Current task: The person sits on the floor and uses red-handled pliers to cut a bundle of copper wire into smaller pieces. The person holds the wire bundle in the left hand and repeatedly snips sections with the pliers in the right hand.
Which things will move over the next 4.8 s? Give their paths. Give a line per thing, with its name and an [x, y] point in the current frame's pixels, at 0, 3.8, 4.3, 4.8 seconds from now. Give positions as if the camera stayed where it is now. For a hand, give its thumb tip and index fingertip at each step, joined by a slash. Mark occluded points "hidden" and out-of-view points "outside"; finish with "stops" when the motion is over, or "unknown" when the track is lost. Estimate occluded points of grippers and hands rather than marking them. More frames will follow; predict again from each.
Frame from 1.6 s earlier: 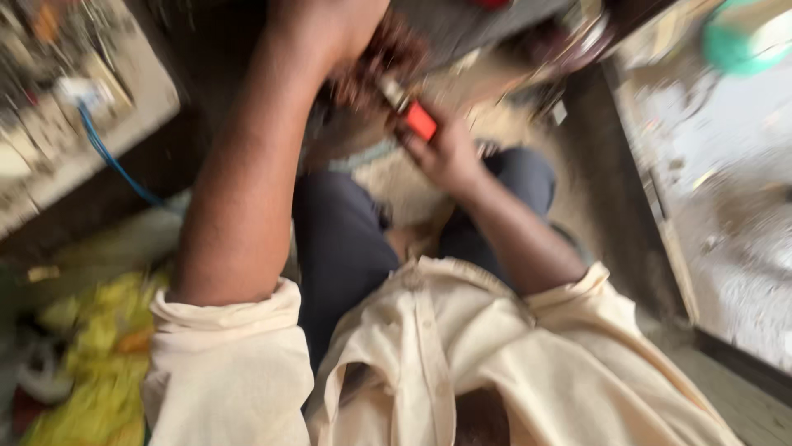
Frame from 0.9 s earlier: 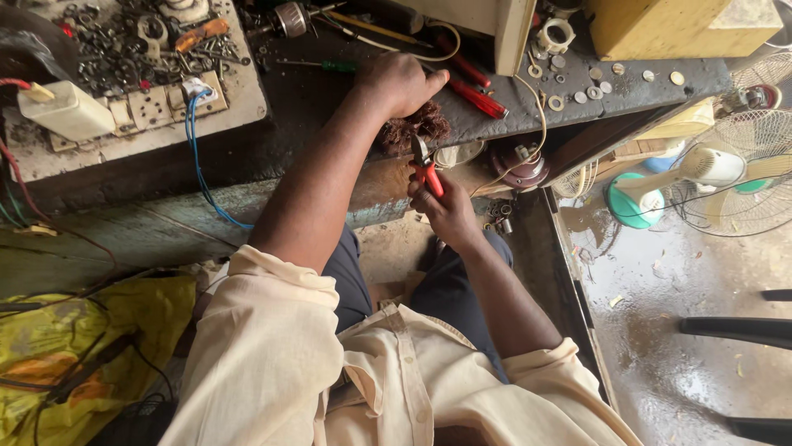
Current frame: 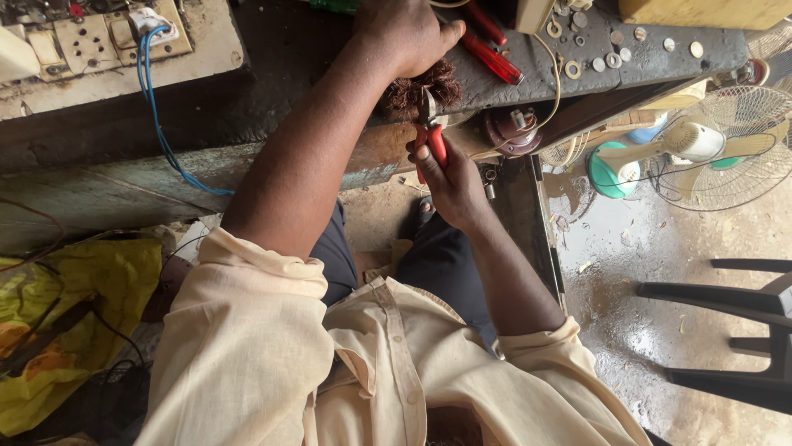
copper wire bundle: [418, 89] hidden [418, 68] [416, 69]
right hand: [417, 149]/[416, 138] [413, 161]/[406, 163] [417, 161]/[409, 152] [421, 155]/[417, 141]

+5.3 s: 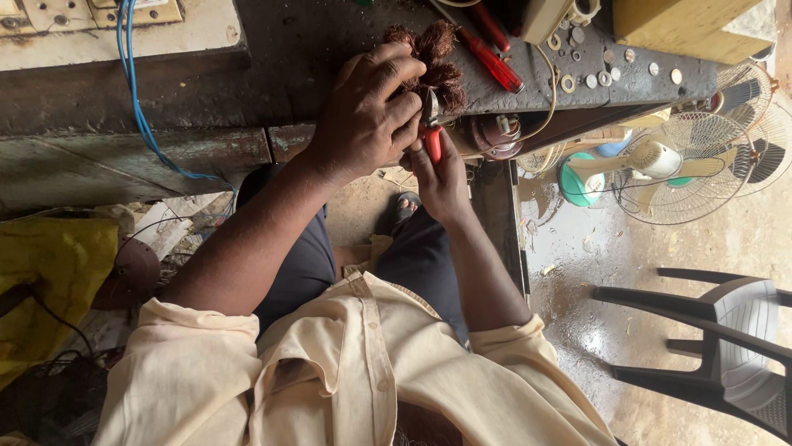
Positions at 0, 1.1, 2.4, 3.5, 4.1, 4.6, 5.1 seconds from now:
red-handled cutting pliers: [431, 129] [425, 133] [436, 136] [412, 168] [418, 156] [417, 157] [420, 163]
copper wire bundle: [421, 68] [428, 75] [443, 69] [411, 91] [413, 90] [413, 93] [441, 81]
left hand: [417, 114]/[411, 104] [421, 113]/[413, 100] [419, 110]/[422, 88] [405, 127]/[409, 107] [408, 135]/[413, 109] [406, 137]/[417, 109] [443, 122]/[442, 70]
right hand: [414, 141]/[410, 136] [398, 143]/[400, 146] [411, 155]/[412, 159] [392, 181]/[386, 173] [416, 186]/[407, 148] [410, 174]/[399, 168] [410, 175]/[400, 163]

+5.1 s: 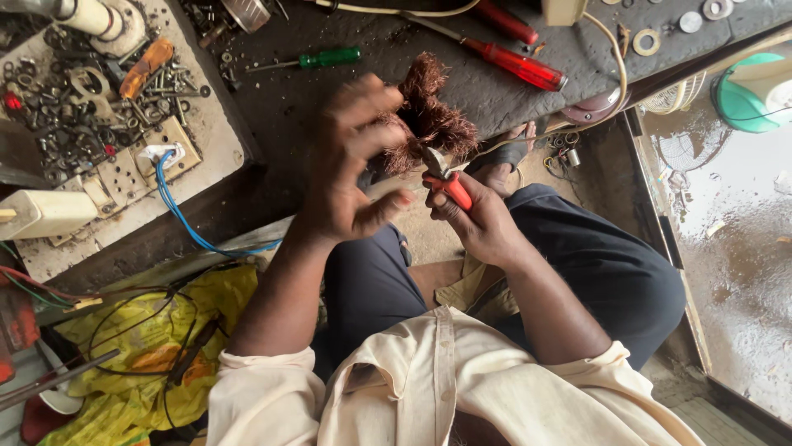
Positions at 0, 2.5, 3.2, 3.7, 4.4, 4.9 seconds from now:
red-handled cutting pliers: [447, 181] [460, 183] [459, 187] [445, 204] [451, 179] [473, 152]
copper wire bundle: [418, 118] [417, 130] [415, 99] [414, 92] [419, 100] [415, 91]
left hand: [417, 182]/[402, 120] [444, 14]/[454, 2] [432, 181]/[419, 145] [420, 146]/[406, 151] [412, 162]/[401, 156] [409, 155]/[396, 154]
right hand: [435, 200]/[427, 184] [470, 195]/[440, 185] [478, 193]/[441, 203] [452, 225]/[429, 212] [444, 198]/[456, 154] [462, 182]/[465, 152]

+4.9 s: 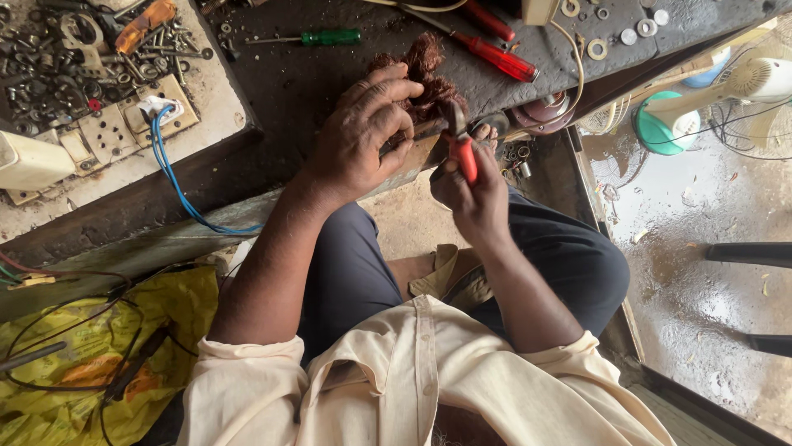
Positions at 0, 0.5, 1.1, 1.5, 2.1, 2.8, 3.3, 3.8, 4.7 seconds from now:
red-handled cutting pliers: [462, 145] [471, 129] [450, 217] [435, 206] [441, 168] [437, 157] [437, 144] [436, 148] [431, 150]
left hand: [410, 140]/[402, 134] [409, 139]/[400, 142] [415, 140]/[410, 106] [419, 138]/[410, 117] stops
right hand: [451, 172]/[454, 145] [462, 145]/[450, 147] [447, 232]/[436, 215] [427, 227]/[422, 207] [432, 194]/[436, 185] [432, 180]/[430, 172] [430, 170]/[429, 163] [418, 172]/[417, 166] [411, 171]/[412, 156]

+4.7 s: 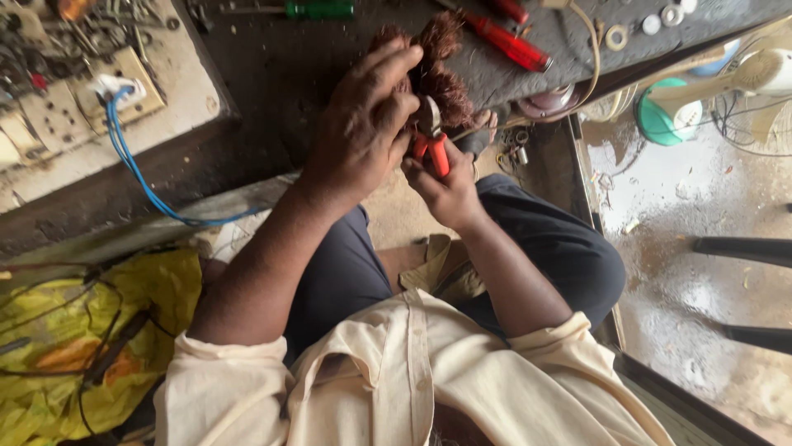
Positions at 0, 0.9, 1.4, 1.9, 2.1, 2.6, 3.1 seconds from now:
left hand: [409, 122]/[411, 102] [411, 123]/[407, 104] [414, 128]/[407, 106] [413, 124]/[409, 106] [409, 123]/[407, 105] [417, 132]/[406, 107] [423, 132]/[409, 106]
right hand: [409, 160]/[411, 144] [421, 174]/[415, 150] [412, 162]/[414, 154] [409, 157]/[419, 147] [411, 163]/[414, 148] [427, 176]/[426, 144] [421, 175]/[416, 155]

